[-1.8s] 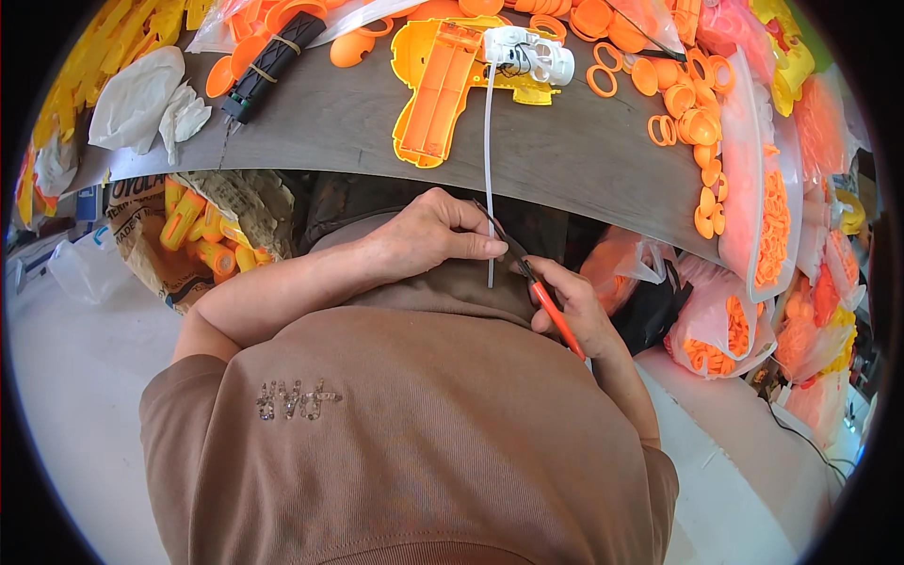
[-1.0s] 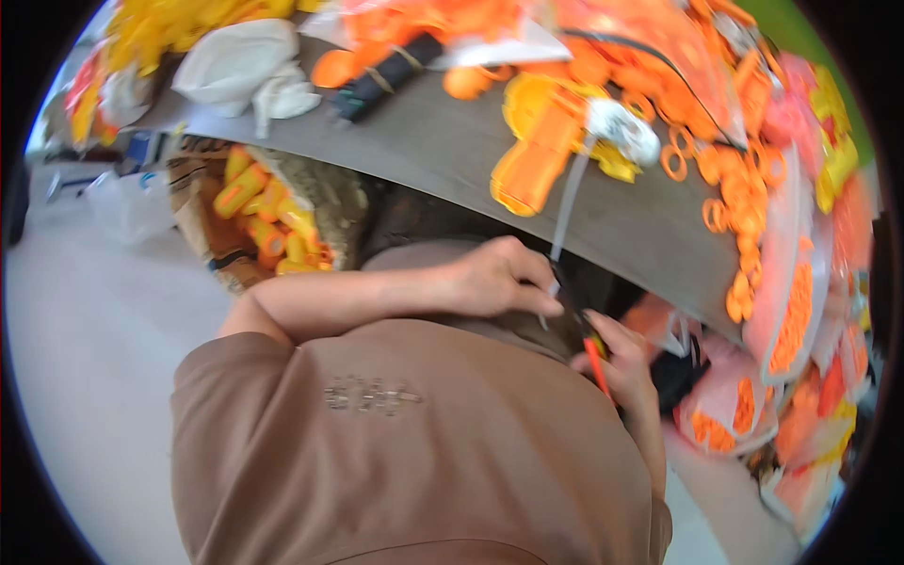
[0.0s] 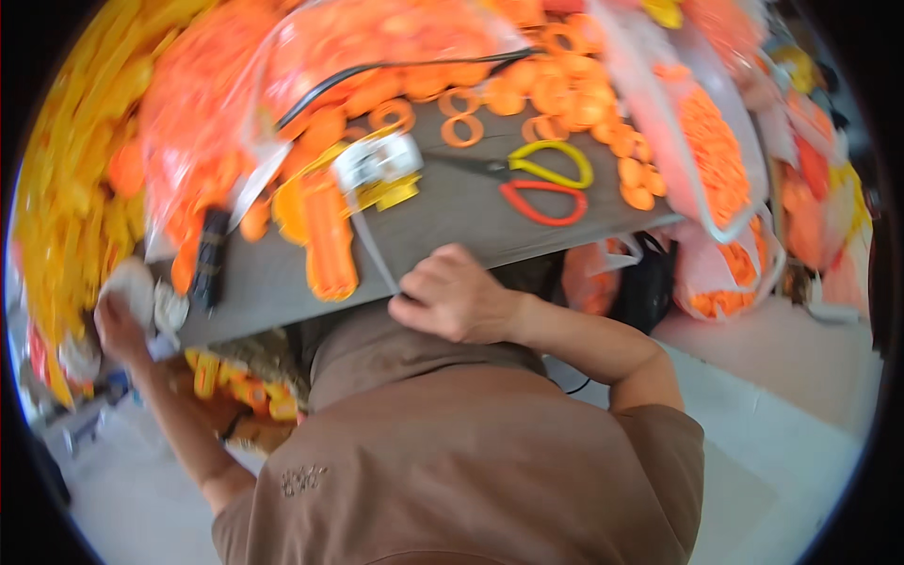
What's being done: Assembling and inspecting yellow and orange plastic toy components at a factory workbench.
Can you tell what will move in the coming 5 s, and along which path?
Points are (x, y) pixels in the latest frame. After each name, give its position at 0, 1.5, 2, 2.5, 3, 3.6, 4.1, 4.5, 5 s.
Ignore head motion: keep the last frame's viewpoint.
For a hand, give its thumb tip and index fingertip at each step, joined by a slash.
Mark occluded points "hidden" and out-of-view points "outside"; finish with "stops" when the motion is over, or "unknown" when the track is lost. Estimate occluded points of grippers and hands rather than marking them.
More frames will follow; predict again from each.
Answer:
thin translucent tube: (379, 263) (451, 188) (443, 199) (420, 202) (420, 208) (365, 242) (418, 216) (454, 200) (446, 213)
clear round plastic cap: hidden hidden (461, 179) (435, 182) (424, 209) (399, 223) (425, 255) (403, 190) (399, 204)
left hand: (117, 289)/(111, 287) (435, 198)/(441, 183) (421, 213)/(422, 202) (393, 210)/(393, 204) (390, 209)/(392, 207) (401, 252)/(380, 165) (436, 272)/(433, 213) (408, 210)/(399, 144) (406, 228)/(404, 173)
right hand: (423, 307)/(402, 301) (664, 57)/(665, 58) (489, 179)/(443, 144) (459, 187)/(416, 149) (420, 233)/(418, 168) (416, 231)/(395, 177) (433, 253)/(432, 246) (505, 211)/(498, 207) (413, 203)/(413, 210)

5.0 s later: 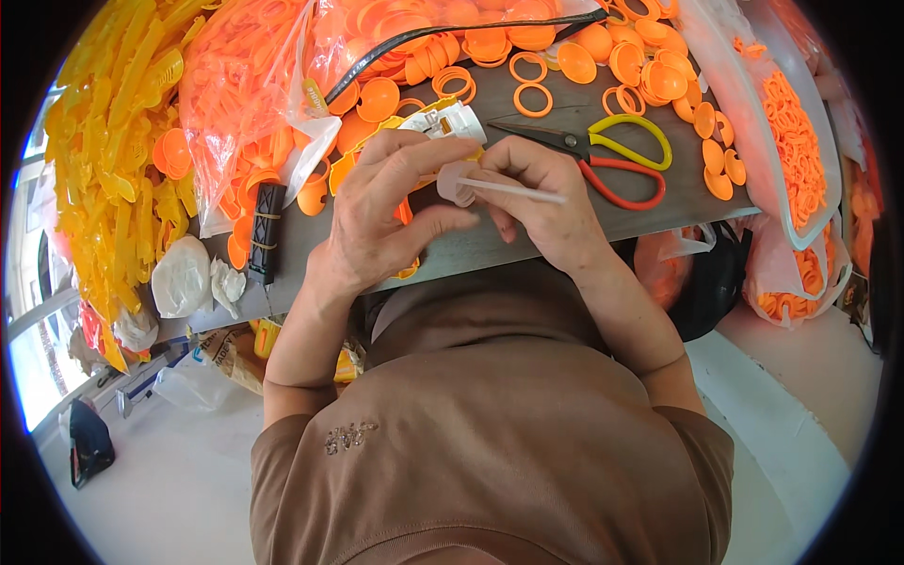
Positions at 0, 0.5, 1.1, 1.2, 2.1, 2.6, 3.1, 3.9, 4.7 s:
yellow and orange toy gun shell with white mechanism: (407, 172) (409, 165) (403, 184) (401, 185) (400, 198) (377, 197) (376, 194) (417, 169) (417, 169)
thin translucent tube: (511, 189) (489, 200) (476, 207) (471, 204) (459, 187) (446, 176) (441, 170) (506, 173) (506, 173)
clear round plastic cap: (458, 182) (452, 168) (448, 178) (444, 175) (441, 169) (423, 151) (418, 148) (477, 148) (477, 148)
left hand: (467, 208)/(462, 149) (449, 184)/(457, 154) (443, 182)/(456, 158) (439, 180)/(453, 156) (425, 173)/(443, 147) (411, 153)/(427, 124) (409, 159)/(423, 120) (391, 213)/(390, 181) (408, 226)/(352, 167)
right hand: (474, 180)/(475, 187) (501, 181)/(488, 152) (486, 191)/(460, 167) (484, 193)/(458, 166) (469, 208)/(449, 161) (452, 221)/(441, 152) (444, 221)/(439, 143) (708, 198)/(723, 185) (749, 135)/(756, 120)

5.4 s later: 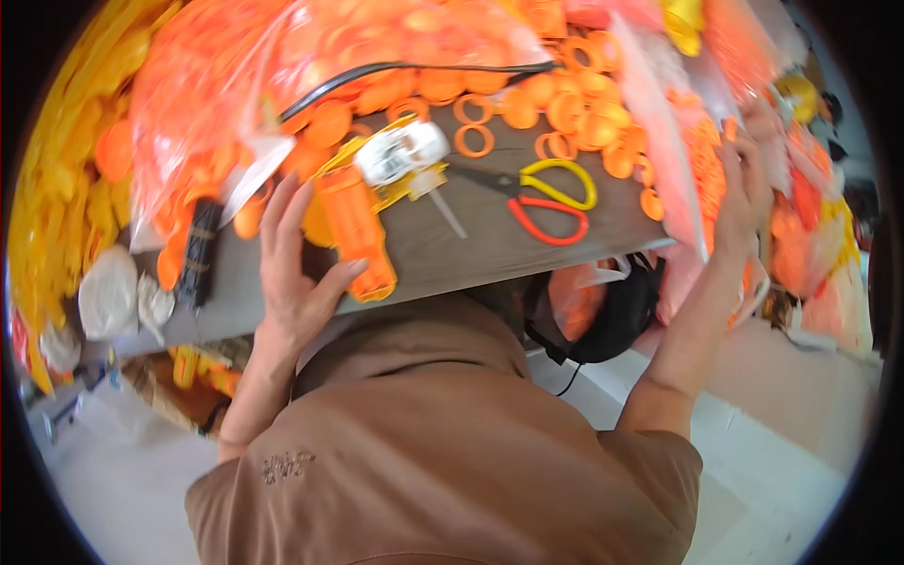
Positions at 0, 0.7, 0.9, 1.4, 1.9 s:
orange ring-shaped trigger: (730, 131) (391, 271) (400, 216) (393, 225) (406, 213)
left hand: (360, 260)/(309, 186) (372, 272)/(367, 268) (358, 252)/(334, 202) (360, 249)/(379, 208) (368, 252)/(376, 206)
right hand: (719, 147)/(714, 138) (410, 286)/(393, 272) (416, 246)/(407, 231) (406, 243)/(406, 230) (419, 232)/(418, 225)

